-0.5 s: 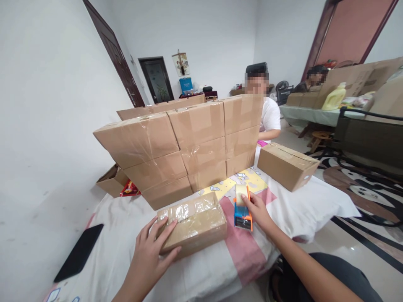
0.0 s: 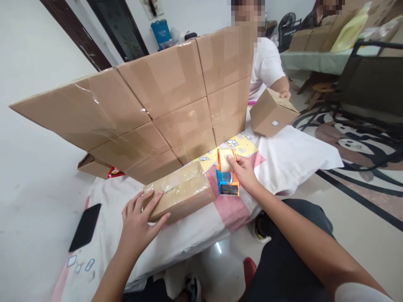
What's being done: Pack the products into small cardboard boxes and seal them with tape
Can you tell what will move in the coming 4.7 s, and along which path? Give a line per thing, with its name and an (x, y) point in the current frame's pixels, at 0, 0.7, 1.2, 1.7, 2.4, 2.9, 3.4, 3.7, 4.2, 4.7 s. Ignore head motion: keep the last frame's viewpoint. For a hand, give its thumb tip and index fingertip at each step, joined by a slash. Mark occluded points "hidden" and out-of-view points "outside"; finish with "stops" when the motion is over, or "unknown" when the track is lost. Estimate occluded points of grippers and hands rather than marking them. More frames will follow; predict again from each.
orange and blue tape dispenser: (227, 173) (241, 172) (253, 187) (256, 169) (277, 199) (273, 189) (254, 197) (242, 214) (282, 236) (284, 287)
strip of clear tape: hidden hidden hidden hidden hidden (261, 226) (258, 229) (222, 234) (161, 243) (207, 173)
left hand: (164, 211)/(160, 194) (235, 194)/(236, 190) (253, 221)/(258, 223) outside (266, 206)/(262, 202) (268, 230)/(265, 238) (258, 229)/(258, 232) (256, 244)/(252, 254) (162, 250)/(161, 243) (226, 202)/(206, 169)
right hand: (227, 156)/(234, 168) (238, 152)/(245, 166) (260, 160)/(250, 174) (269, 142)/(258, 155) (282, 178)/(269, 187) (284, 160)/(264, 174) (268, 161)/(247, 170) (246, 169)/(247, 190) (290, 187)/(275, 206) (290, 250)/(254, 238)

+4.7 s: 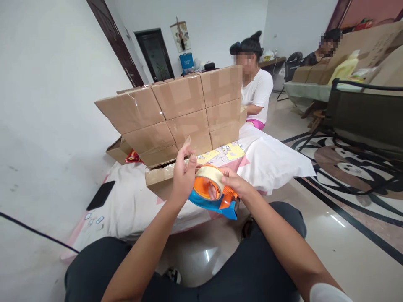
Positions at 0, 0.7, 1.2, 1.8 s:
orange and blue tape dispenser: (212, 191) (223, 188) (234, 166) (211, 170)
strip of clear tape: (188, 143) (171, 146) (148, 165) (162, 173)
left hand: (194, 155)/(190, 144) (179, 152)/(167, 142) (158, 170)/(144, 156) (161, 177)/(144, 161)
right hand: (220, 179)/(211, 186) (223, 183)/(216, 170) (227, 158)/(235, 148) (161, 166)/(164, 170)

